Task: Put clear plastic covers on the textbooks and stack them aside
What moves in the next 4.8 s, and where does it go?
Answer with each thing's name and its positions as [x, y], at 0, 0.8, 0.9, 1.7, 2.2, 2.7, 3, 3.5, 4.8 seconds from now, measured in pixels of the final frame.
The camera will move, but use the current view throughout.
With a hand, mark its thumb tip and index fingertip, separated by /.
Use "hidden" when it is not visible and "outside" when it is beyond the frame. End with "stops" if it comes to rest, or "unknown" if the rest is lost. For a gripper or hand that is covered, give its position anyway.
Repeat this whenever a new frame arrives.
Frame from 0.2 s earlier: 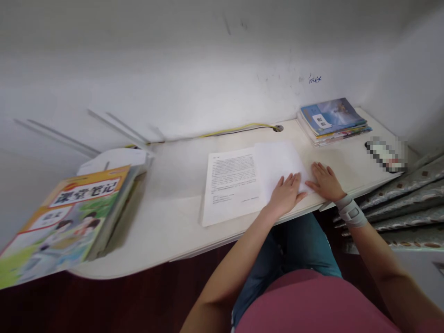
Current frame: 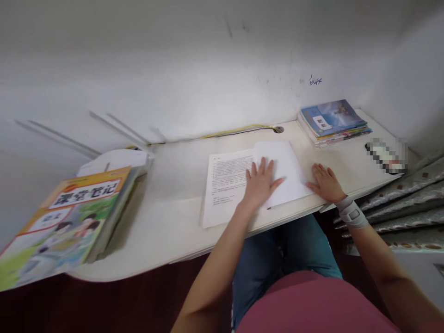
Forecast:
biology textbook with white pages: [255, 183] [260, 180] [259, 181] [261, 179] [262, 178] [266, 178] [267, 177] [271, 176] [265, 177]
left hand: [285, 181]/[274, 164] [291, 181]/[277, 165] [288, 180]/[276, 164] [219, 194]/[210, 185] [218, 194]/[212, 187] [219, 195]/[213, 188] [219, 194]/[213, 187] [221, 195]/[213, 187] [241, 173]/[242, 177]
right hand: [307, 183]/[312, 168] [305, 184]/[311, 168] [306, 184]/[311, 168] [268, 196]/[273, 176] [271, 194]/[278, 174] [274, 192]/[281, 174] unknown

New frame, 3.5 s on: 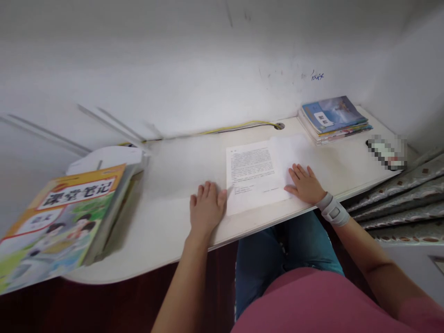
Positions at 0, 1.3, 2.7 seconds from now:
clear plastic book cover: [236, 176] [236, 176] [226, 182]
left hand: [222, 192]/[214, 184] [245, 169]/[246, 173] [251, 201]/[250, 189]
right hand: [284, 187]/[289, 170] [279, 199]/[272, 185] [251, 193]/[247, 176]

